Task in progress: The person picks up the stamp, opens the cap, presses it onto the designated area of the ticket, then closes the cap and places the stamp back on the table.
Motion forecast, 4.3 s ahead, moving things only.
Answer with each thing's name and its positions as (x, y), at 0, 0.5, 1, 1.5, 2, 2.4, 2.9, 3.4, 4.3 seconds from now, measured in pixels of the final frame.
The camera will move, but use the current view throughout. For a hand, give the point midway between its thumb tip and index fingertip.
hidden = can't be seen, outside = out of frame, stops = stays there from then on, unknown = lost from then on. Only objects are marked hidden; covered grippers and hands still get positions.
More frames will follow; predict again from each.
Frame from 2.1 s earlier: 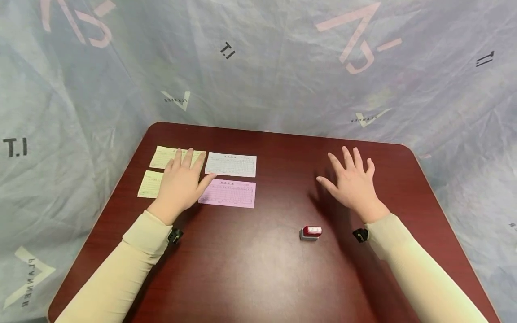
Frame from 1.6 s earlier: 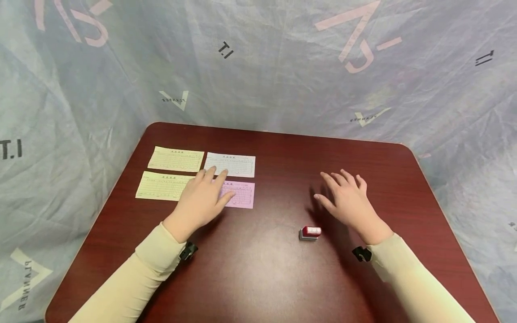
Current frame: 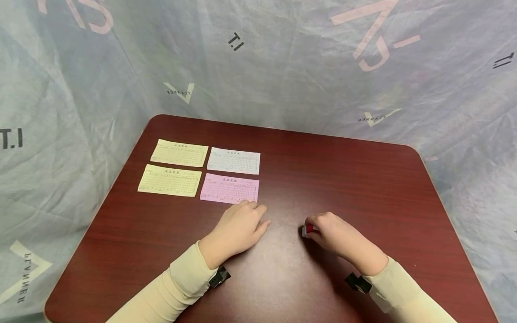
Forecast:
red and grey stamp: (309, 230) (296, 221) (289, 219) stops
left hand: (266, 222) (278, 228) (281, 231) (279, 231) (275, 228) stops
right hand: (310, 235) (293, 226) (284, 226) (283, 225) stops

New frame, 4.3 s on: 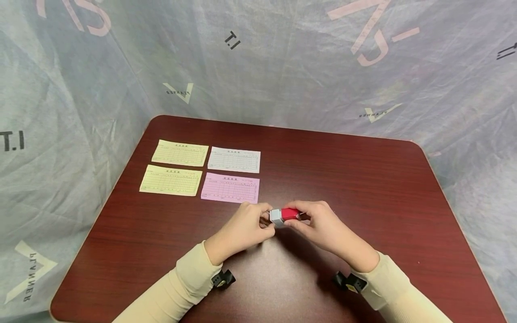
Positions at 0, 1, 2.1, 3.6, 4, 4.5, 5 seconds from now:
red and grey stamp: (287, 214) (288, 212) (290, 212) (297, 211) stops
small white stamp cap: (271, 216) (271, 213) (273, 212) (273, 236) stops
left hand: (273, 225) (279, 216) (278, 214) (272, 240) (266, 242) (267, 240) (264, 222)
right hand: (284, 219) (285, 216) (288, 217) (297, 215) (298, 210) stops

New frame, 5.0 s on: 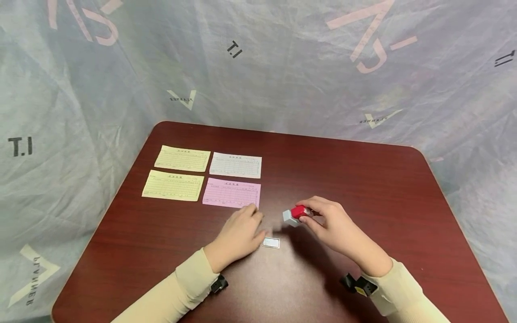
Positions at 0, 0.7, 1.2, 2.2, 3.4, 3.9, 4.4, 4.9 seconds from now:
red and grey stamp: (296, 214) (297, 210) (300, 209) (294, 212) (285, 211) (281, 213) stops
pink paper ticket: (232, 193) (233, 194) (239, 197) (254, 205) (262, 212) stops
left hand: (265, 227) (229, 210) (231, 216) (242, 223) (251, 228) stops
right hand: (299, 214) (300, 209) (302, 207) (295, 213) (284, 211) (279, 214) stops

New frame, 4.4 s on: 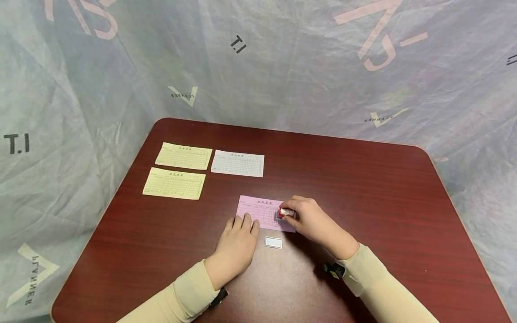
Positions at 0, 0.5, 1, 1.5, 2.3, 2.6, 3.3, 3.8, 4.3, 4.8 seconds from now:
right hand: (282, 214) (282, 216) (283, 217) (283, 216) (283, 215) (283, 216) (283, 215) (283, 215) (283, 215) (293, 211)

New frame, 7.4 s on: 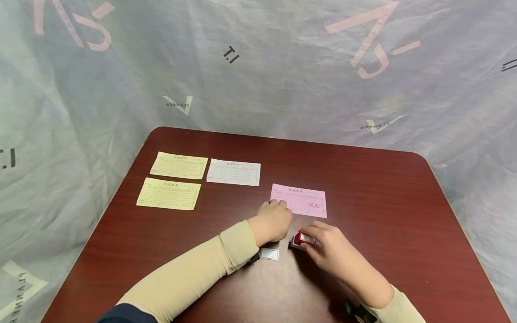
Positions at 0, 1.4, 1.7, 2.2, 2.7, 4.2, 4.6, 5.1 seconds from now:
pink paper ticket: (298, 201) (308, 183) stops
left hand: (285, 222) (297, 203) (298, 201) (299, 198) (299, 197) (288, 251) (283, 251) (274, 242)
right hand: (301, 240) (306, 238) (307, 237) (309, 237) (312, 236) (306, 234) (302, 233) (302, 232)

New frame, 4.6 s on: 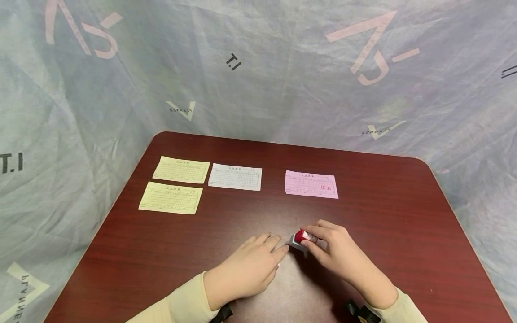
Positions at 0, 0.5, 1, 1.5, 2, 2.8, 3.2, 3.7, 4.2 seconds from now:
white paper ticket: (236, 177) (236, 177) (236, 177) (236, 177) (236, 177) (237, 178) (238, 183) (247, 192) (249, 198)
left hand: (283, 256) (275, 246) (263, 228) (248, 210) (236, 196) (227, 191) (229, 199) (237, 209) (239, 218)

